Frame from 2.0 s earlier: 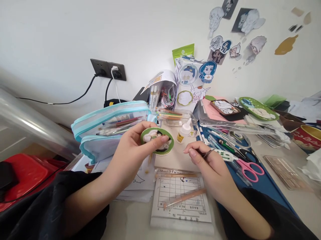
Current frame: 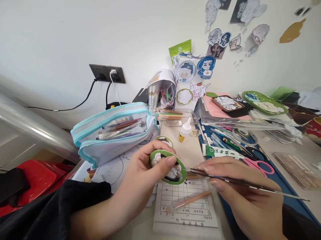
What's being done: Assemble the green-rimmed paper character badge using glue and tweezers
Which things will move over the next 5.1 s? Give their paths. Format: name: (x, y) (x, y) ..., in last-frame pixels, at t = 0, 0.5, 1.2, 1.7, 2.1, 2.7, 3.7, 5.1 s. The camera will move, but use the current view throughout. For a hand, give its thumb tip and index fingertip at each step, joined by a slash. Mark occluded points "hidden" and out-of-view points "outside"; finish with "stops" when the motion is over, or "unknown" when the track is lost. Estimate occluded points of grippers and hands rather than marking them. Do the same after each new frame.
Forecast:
black tweezers: (246, 185) (247, 190) (241, 179) (235, 170) (234, 168) (240, 177) (229, 187) (212, 216)
left hand: (179, 155)/(172, 160) (179, 157)/(173, 159) (180, 163)/(176, 164) (178, 160)/(174, 162) (177, 159)/(175, 161) (182, 161)/(170, 161) (180, 154)/(175, 155) (179, 158)/(172, 162)
right hand: (205, 180)/(207, 173) (206, 180)/(206, 177) (213, 181)/(213, 177) (210, 171)/(208, 168) (207, 169)/(205, 167) (204, 175)/(203, 175) (191, 165)/(182, 162) (191, 178)/(181, 169)

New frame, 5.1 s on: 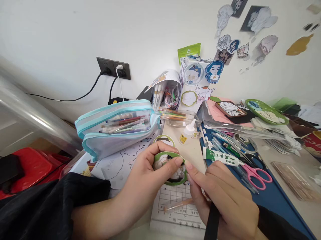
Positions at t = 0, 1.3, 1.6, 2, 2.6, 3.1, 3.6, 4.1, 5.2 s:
green-rimmed paper character badge: (171, 168) (186, 185) (187, 187) (190, 179) (177, 153) hidden hidden hidden hidden
black tweezers: (214, 217) (232, 214) outside (216, 239) (247, 158) hidden hidden hidden hidden
left hand: (183, 157)/(176, 161) (193, 177)/(191, 180) (194, 197)/(202, 195) (189, 186)/(228, 204) (191, 154)/(186, 153) unknown
right hand: (193, 178)/(185, 168) (199, 187)/(204, 202) (200, 203)/(196, 206) (197, 198)/(196, 200) (230, 147)/(220, 152) unknown

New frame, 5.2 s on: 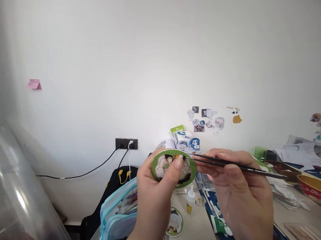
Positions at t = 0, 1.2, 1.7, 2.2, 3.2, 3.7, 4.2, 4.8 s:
green-rimmed paper character badge: (174, 168) (174, 169) (175, 169) (175, 169) (169, 164) (170, 165) (165, 164) (169, 165)
black tweezers: (236, 165) (235, 165) (236, 165) (237, 165) (240, 170) (240, 176) (248, 182) (239, 174)
left hand: (182, 154)/(179, 165) (182, 153)/(180, 160) (184, 156)/(181, 165) (184, 155)/(181, 164) (172, 146)/(176, 153) (172, 147)/(174, 154) (168, 151)/(167, 155) (169, 146)/(171, 154)
right hand: (228, 162)/(223, 160) (225, 157)/(220, 160) (226, 154)/(218, 158) (224, 157)/(218, 159) (225, 168)/(222, 163) (225, 171)/(222, 166) (222, 170)/(219, 171) (224, 168)/(221, 165)

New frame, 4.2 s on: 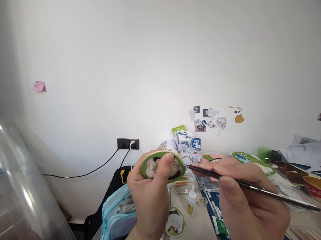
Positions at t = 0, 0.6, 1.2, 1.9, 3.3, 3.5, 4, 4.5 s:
green-rimmed paper character badge: (164, 166) (167, 167) (165, 164) (163, 166) (161, 160) (165, 161) (171, 157) (171, 158)
black tweezers: (248, 186) (239, 177) (242, 179) (233, 170) (227, 174) (227, 164) (228, 156) (228, 157)
left hand: (166, 153)/(166, 157) (167, 147)/(169, 156) (163, 144)/(162, 152) (167, 144)/(164, 152) (165, 142)/(161, 148) (163, 142)/(166, 149) (183, 151)/(177, 148) (183, 152)/(177, 150)
right hand: (221, 173)/(218, 174) (223, 171)/(221, 167) (218, 173)/(216, 169) (215, 167)/(212, 168) (207, 169)/(203, 174) (209, 161)/(205, 167) (214, 153)/(210, 160) (216, 153)/(213, 160)

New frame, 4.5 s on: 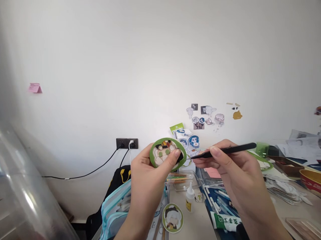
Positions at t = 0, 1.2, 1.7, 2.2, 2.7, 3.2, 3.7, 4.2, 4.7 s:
green-rimmed paper character badge: (168, 155) (170, 156) (166, 154) (182, 164) (185, 167) (186, 169) (188, 177) (189, 181) (184, 174)
black tweezers: (223, 151) (224, 151) (231, 149) (231, 182) (237, 201) (236, 205) (253, 198) (248, 204) (233, 172)
left hand: (179, 148)/(174, 147) (181, 149)/(176, 149) (178, 147)/(174, 146) (195, 162)/(190, 159) (199, 168)/(192, 161) (188, 156)/(190, 163) (197, 162)/(197, 172) (197, 162)/(196, 175) (188, 158)/(188, 170)
right hand: (212, 148)/(209, 155) (212, 148)/(208, 156) (224, 143)/(217, 151) (205, 169)/(196, 149) (206, 169)/(198, 151) (206, 168)/(196, 154) (205, 167)/(197, 161) (207, 171)/(198, 164) (204, 164)/(201, 166)

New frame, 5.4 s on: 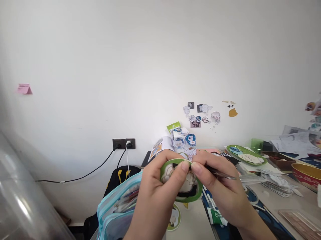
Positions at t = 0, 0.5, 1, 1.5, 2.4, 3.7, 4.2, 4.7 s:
green-rimmed paper character badge: (182, 180) (181, 182) (178, 181) (178, 178) (175, 178) (182, 184) (181, 182) (185, 178)
black tweezers: (218, 173) (219, 178) (220, 175) (212, 171) (211, 173) (218, 178) (224, 194) (251, 210)
left hand: (188, 160)/(186, 172) (187, 159)/(185, 172) (185, 161)/(184, 169) (186, 159)/(186, 166) (183, 159)/(181, 169) (189, 169)/(191, 176) (189, 170)/(193, 176) (193, 186)/(205, 178)
right hand: (191, 166)/(203, 187) (194, 166)/(206, 187) (193, 165)/(201, 185) (189, 163)/(201, 183) (187, 171)/(199, 187) (193, 174)/(207, 189) (193, 176)/(204, 190) (206, 175)/(201, 180)

